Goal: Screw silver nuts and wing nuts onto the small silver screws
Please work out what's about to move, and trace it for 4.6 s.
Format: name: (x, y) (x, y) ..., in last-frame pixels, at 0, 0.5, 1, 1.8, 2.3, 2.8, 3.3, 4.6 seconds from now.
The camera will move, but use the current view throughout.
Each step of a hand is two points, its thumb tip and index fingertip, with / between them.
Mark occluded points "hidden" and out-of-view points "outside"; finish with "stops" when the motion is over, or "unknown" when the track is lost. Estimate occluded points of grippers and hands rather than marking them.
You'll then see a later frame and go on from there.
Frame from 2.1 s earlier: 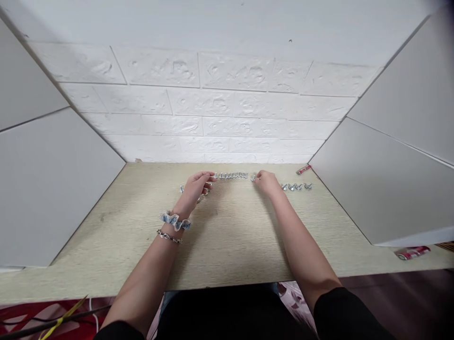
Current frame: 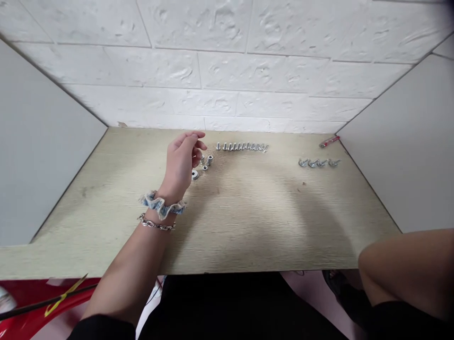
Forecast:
small silver screw: (304, 162) (304, 162) (304, 162) (307, 163) (266, 160) (233, 170) (236, 169) (243, 171)
silver nut: (302, 163) (302, 163) (302, 163) (304, 164) (264, 161) (231, 170) (235, 168) (240, 172)
left hand: (200, 141)/(204, 139) (199, 140)/(205, 140) (199, 138)/(204, 139) (202, 138)/(207, 140) (225, 155)/(231, 155) (238, 175)/(241, 173) (239, 174)/(235, 172) (243, 172)/(241, 173)

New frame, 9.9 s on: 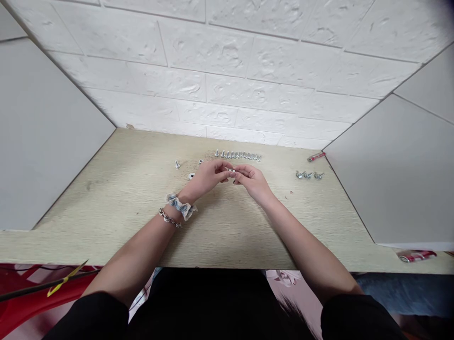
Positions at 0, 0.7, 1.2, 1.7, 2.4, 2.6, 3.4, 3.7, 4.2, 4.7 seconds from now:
right hand: (231, 173)/(233, 170) (235, 176)/(239, 162) (247, 163)/(246, 166) (236, 165)/(235, 181) (233, 173)/(235, 171) (234, 177)/(235, 172) (237, 164)/(238, 183) (234, 171)/(235, 177) (237, 177)/(236, 172) (238, 168)/(238, 171)

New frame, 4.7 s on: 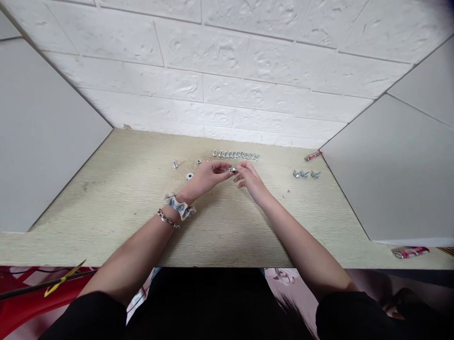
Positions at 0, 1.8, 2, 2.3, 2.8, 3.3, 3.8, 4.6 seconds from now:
right hand: (236, 167)/(235, 171) (241, 160)/(238, 186) (236, 163)/(238, 185) (233, 169)/(232, 177) (238, 176)/(232, 173) (238, 163)/(238, 185) (231, 170)/(234, 174) (239, 162)/(240, 185)

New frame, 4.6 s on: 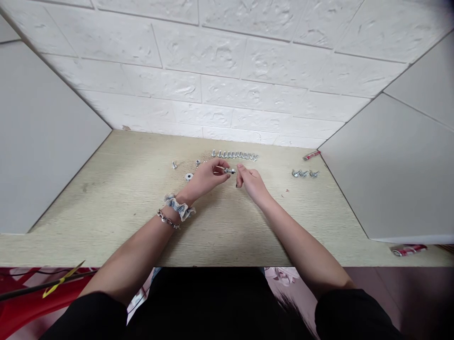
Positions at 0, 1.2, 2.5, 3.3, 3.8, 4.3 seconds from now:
right hand: (238, 162)/(239, 185) (236, 164)/(233, 180) (238, 173)/(236, 170) (232, 166)/(234, 179) (238, 176)/(233, 170) (238, 160)/(239, 185)

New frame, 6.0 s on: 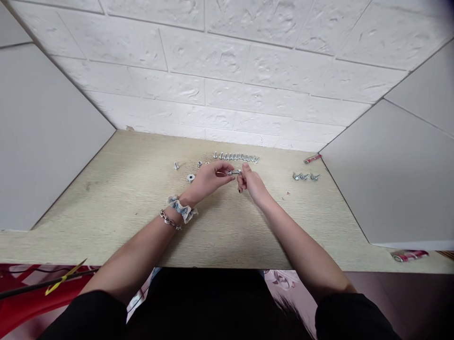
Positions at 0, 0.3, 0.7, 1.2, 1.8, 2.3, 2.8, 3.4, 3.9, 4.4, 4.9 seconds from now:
small silver screw: (235, 173) (235, 175) (232, 173) (232, 171) (230, 174) (231, 175) (233, 186) (229, 227) (230, 226) (230, 225) (236, 183)
silver nut: (239, 172) (239, 174) (236, 171) (235, 170) (232, 173) (235, 173) (240, 173) (207, 168) stops
left hand: (235, 177)/(234, 172) (235, 181)/(236, 176) (235, 177)/(233, 174) (235, 173)/(232, 171) (228, 174)/(230, 181) (232, 177)/(233, 180) (232, 187)/(232, 192) (227, 228)/(228, 230) unknown
right hand: (244, 161)/(243, 184) (240, 163)/(242, 182) (235, 167)/(236, 172) (235, 172)/(234, 167) (232, 177)/(229, 172) (236, 167)/(238, 185) (237, 167)/(240, 169) (207, 171)/(204, 166) (198, 180)/(201, 183) (201, 175)/(200, 177) (236, 163)/(232, 166)

